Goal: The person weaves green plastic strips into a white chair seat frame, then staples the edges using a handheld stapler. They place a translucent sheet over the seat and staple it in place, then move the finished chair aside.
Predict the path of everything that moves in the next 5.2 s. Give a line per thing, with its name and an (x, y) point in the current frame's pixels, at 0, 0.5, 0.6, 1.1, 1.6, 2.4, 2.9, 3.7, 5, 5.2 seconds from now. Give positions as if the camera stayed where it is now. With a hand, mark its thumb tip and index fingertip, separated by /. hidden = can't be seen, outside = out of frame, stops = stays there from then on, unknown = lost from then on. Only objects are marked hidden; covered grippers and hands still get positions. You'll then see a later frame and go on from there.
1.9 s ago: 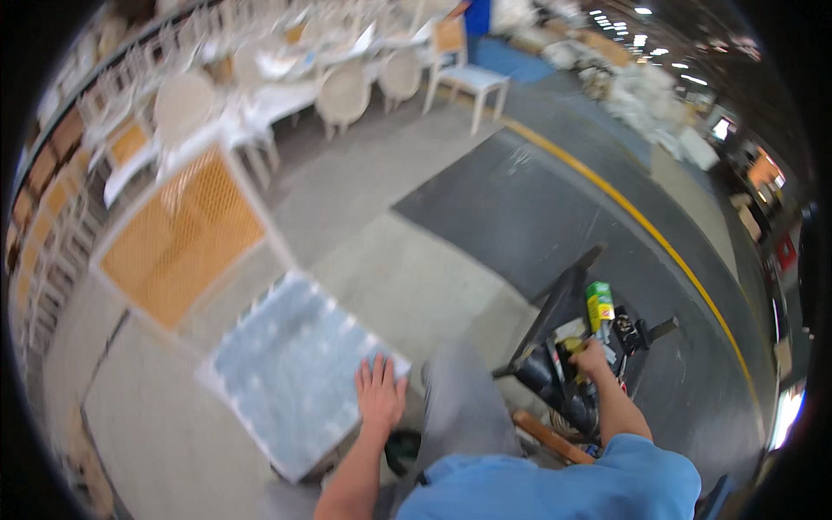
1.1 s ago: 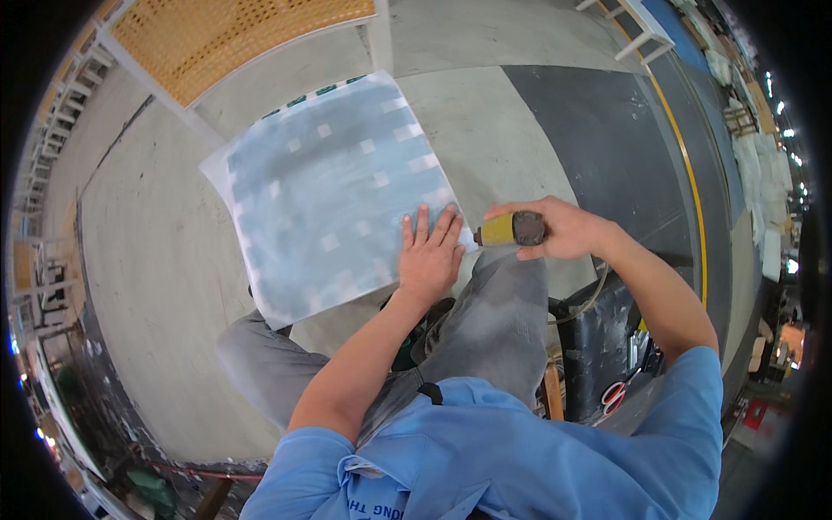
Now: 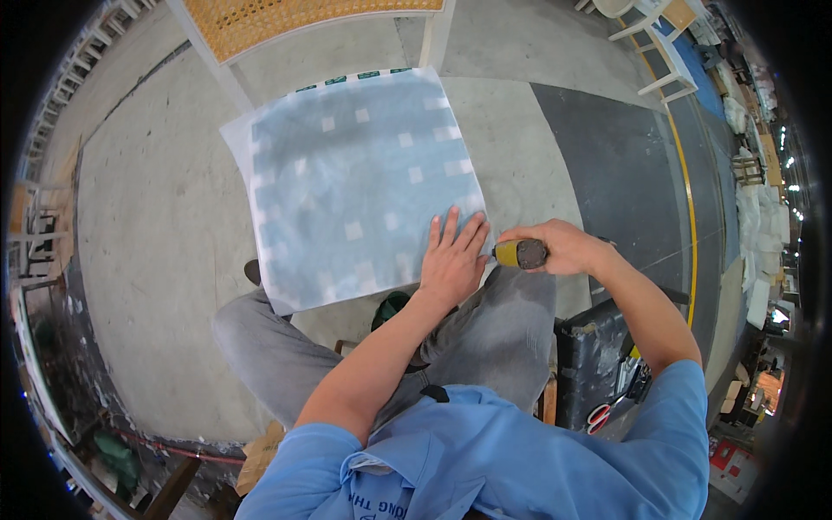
translucent white sheet: (361, 188) (357, 186) (357, 186) (359, 183) (358, 182) (359, 176) (358, 173) (357, 174) (350, 168) (350, 168)
yellow pneumatic staple gun: (520, 253) (530, 210) (522, 203) (508, 201) (505, 158) (486, 121) (480, 93) (475, 76) (462, 75) (504, 82)
left hand: (485, 257)/(487, 223) (478, 222)/(476, 186) (474, 209)/(471, 172) (475, 210)/(471, 173) (454, 166)/(456, 137) (444, 137)/(447, 112) (441, 115)/(438, 94) (430, 104)/(431, 85) (416, 96)/(414, 71) (345, 146)/(331, 120)
right hand: (532, 271)/(502, 238) (538, 237)/(510, 195) (534, 227)/(502, 188) (520, 218)/(486, 187) (516, 180)/(481, 147) (501, 142)/(464, 114) (492, 116)/(459, 87) (476, 92)/(473, 80) (449, 85)/(455, 79) (486, 85)/(493, 83)

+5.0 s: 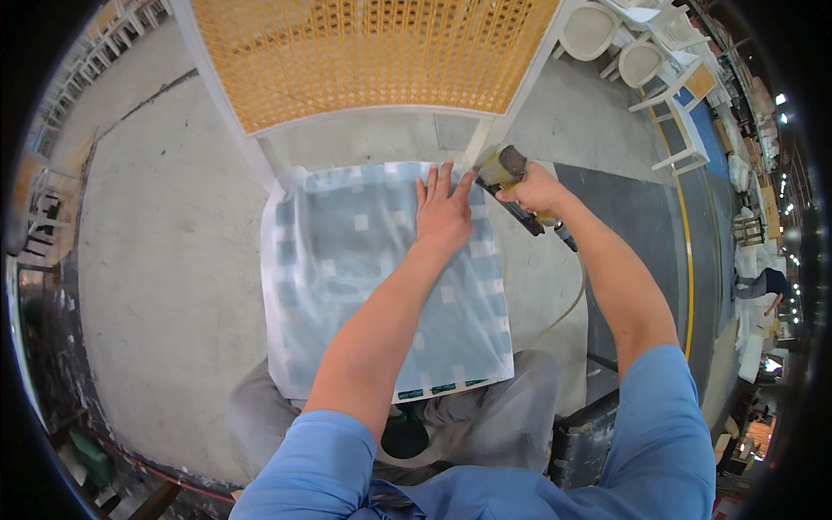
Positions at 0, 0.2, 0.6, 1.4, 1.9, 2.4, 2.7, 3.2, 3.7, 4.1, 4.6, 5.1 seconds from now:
white chair with cane backrest: (377, 169) (377, 169) (385, 163) (383, 138) stops
translucent white sheet: (383, 278) (383, 278) (390, 280) (431, 258) (442, 257) (432, 249) (431, 249) (430, 251) (435, 254) (432, 255) stops
yellow pneumatic staple gun: (512, 185) (558, 209) (635, 402) (642, 462) (618, 355) (593, 310) (590, 309) (569, 326) (554, 340) (543, 347) (516, 365) (480, 390)
left hand: (463, 202)/(466, 173) (387, 249)/(375, 218) (287, 308)/(301, 314) (392, 348)/(384, 350) (400, 376)/(396, 374) (391, 377)/(387, 378) (392, 378)/(387, 377) (392, 377)/(390, 379) (393, 375)/(391, 378) (392, 372)/(391, 373) stops
right hand: (498, 195)/(504, 187) (539, 209)/(544, 204) (627, 380)/(630, 357) (630, 440)/(635, 422) (598, 330)/(598, 332) (569, 291)/(575, 292) (566, 293)/(570, 296) (546, 308)/(551, 308) (532, 322)/(539, 319) (520, 331)/(528, 325) (496, 348)/(504, 339) (460, 372)/(471, 358)

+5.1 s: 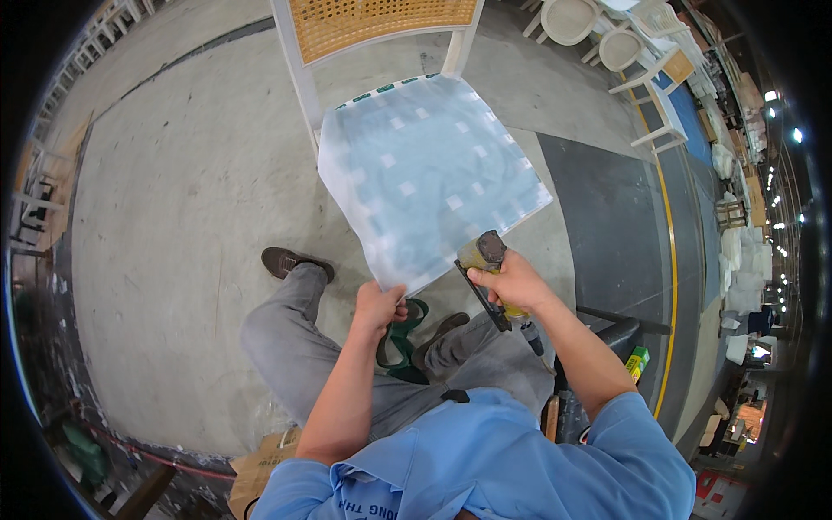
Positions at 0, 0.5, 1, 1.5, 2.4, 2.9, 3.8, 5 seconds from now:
white chair with cane backrest: (387, 94) (387, 94) (387, 94) (369, 105) (331, 173) (340, 170) stops
translucent white sheet: (430, 177) (433, 182) (405, 188) (401, 188) (418, 190) (426, 195) (419, 196) (433, 188)
yellow pneumatic staple gun: (491, 276) (553, 284) (577, 393) (611, 369) stops
left hand: (405, 285)/(402, 289) (397, 287)/(395, 291) (360, 290)/(359, 291) (321, 217)/(335, 219) (426, 268)/(432, 272) (354, 230)/(343, 217) (331, 272)/(318, 246) (366, 275)/(357, 245)
right hand: (469, 272)/(475, 265) (540, 275)/(540, 269) (594, 375)/(584, 380) (595, 372)/(602, 367) (517, 195)/(502, 205) (503, 261)/(511, 254) (506, 275)/(508, 273) (506, 269)/(521, 259)

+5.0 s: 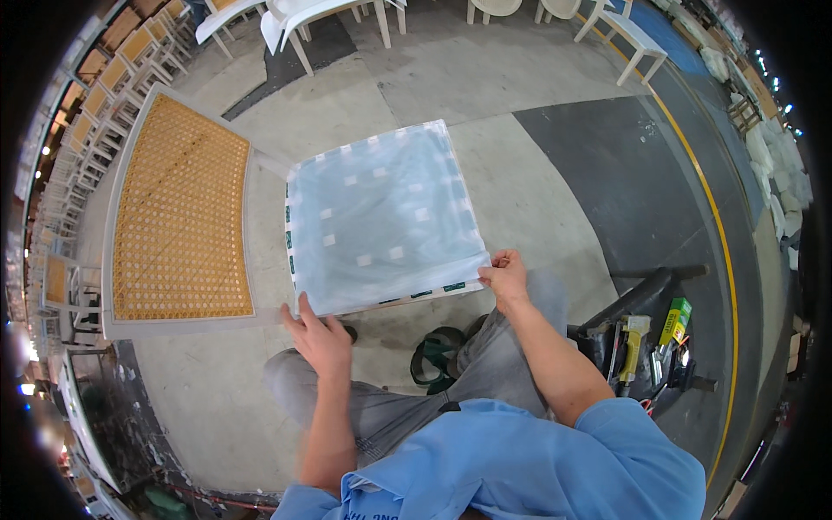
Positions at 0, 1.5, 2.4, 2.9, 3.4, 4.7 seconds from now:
yellow pneumatic staple gun: (629, 347) (629, 347) (629, 347) (629, 347) (630, 308) (501, 270)
left hand: (335, 317)/(318, 295) (469, 279)/(469, 275) (475, 290)/(478, 279) (476, 306)/(483, 280) (473, 310)/(482, 282) (474, 312)/(484, 282)
right hand: (480, 268)/(495, 252) (486, 280)/(480, 271) (489, 286)/(485, 282) (638, 352)/(647, 345) (622, 312)/(628, 292) (516, 285)/(488, 260)

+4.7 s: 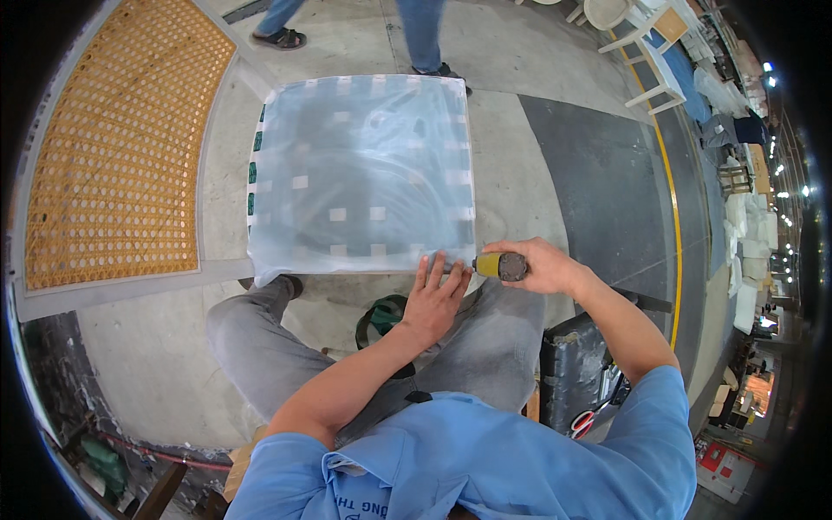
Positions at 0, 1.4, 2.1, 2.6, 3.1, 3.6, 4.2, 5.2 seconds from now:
white chair with cane backrest: (255, 173) (257, 132) (272, 121) stops
translucent white sheet: (361, 178) (333, 199) (335, 201) (329, 205) (322, 208) (315, 202) (310, 202) (321, 208)
yellow pneumatic staple gun: (502, 266) (539, 310) (496, 282) (407, 267) (299, 293) (250, 309) (249, 311) (211, 239)
left hand: (451, 297)/(469, 268) (291, 256)/(302, 258) (224, 207)/(229, 206) (241, 223)/(239, 236) (253, 243)/(247, 254) (252, 241)/(251, 252) (252, 242)/(250, 251) (236, 215)/(234, 228)
right hand: (508, 283)/(485, 249) (527, 321)/(530, 269) (493, 302)/(496, 245) (439, 287)/(427, 230) (359, 303)/(324, 253) (297, 311)/(267, 290) (293, 307)/(261, 290) (260, 243)/(233, 217)

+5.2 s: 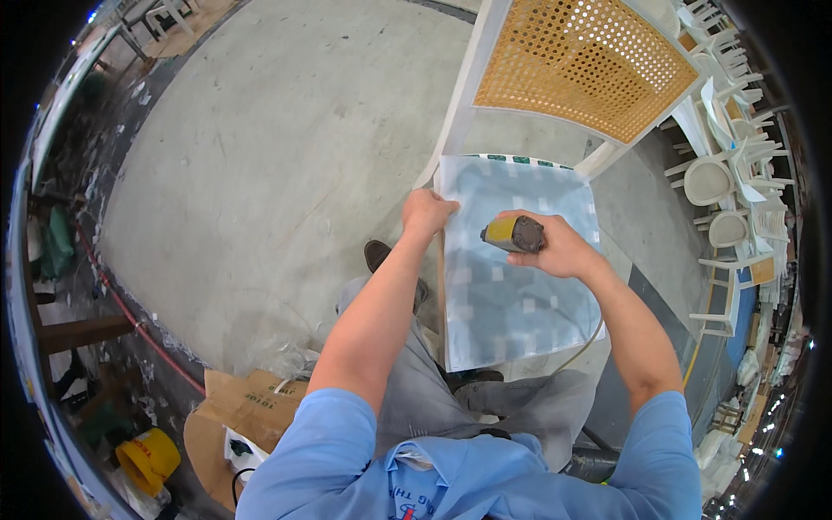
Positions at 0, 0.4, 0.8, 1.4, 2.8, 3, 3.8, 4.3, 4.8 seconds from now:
yellow pneumatic staple gun: (514, 235) (515, 212) (501, 210) (475, 214) (532, 205) (539, 212) (535, 199) stops
left hand: (459, 204)/(444, 210) (459, 183)/(444, 187) (454, 176)/(450, 178) (450, 177)/(446, 174) (454, 172)/(449, 172) (450, 169)/(449, 172) (452, 171)/(448, 168) (448, 170)/(443, 173) (446, 170)/(443, 176)
right hand: (512, 263)/(500, 221) (512, 245)/(502, 203) (498, 243)/(486, 208) (480, 248)/(464, 217) (520, 200)/(519, 205) (532, 206)/(537, 200) (462, 167)/(464, 167) (461, 161)/(466, 163) (533, 196)/(546, 188)

